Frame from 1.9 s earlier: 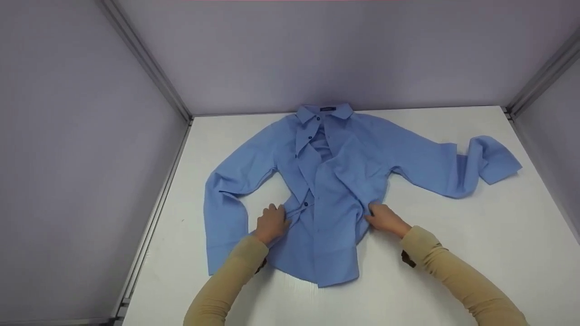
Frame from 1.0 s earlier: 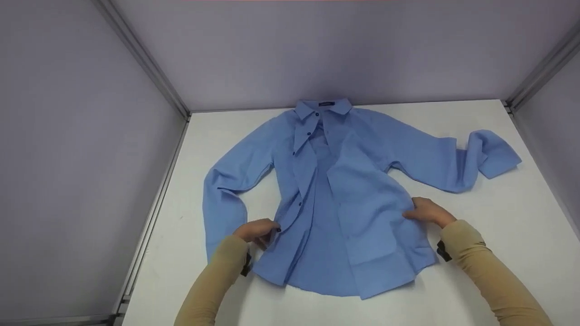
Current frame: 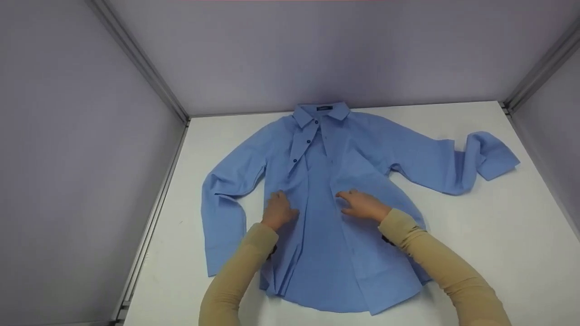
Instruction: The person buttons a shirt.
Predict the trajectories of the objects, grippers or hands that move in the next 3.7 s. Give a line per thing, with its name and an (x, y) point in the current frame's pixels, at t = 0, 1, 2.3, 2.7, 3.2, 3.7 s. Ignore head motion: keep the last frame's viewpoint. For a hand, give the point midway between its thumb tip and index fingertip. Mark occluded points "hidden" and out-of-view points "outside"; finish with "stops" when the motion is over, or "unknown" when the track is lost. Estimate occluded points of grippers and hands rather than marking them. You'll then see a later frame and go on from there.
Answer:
left hand: (288, 204) (321, 233) (331, 233) (320, 180) (343, 179) (335, 169)
right hand: (339, 205) (339, 210) (349, 203) (353, 190) (365, 185) (370, 216)

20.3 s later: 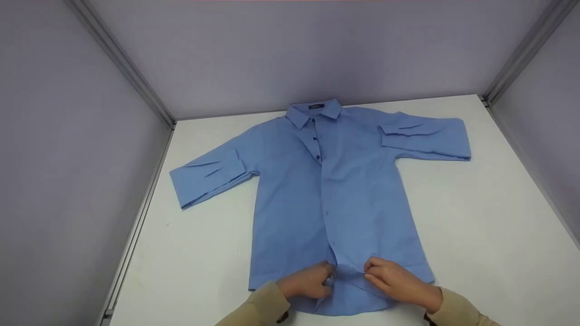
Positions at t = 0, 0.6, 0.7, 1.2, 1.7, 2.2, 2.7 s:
left hand: (332, 284) (340, 291) (337, 295) (311, 273) (279, 231) (274, 228) unknown
right hand: (363, 283) (355, 303) (357, 302) (362, 277) (377, 223) (376, 223) unknown

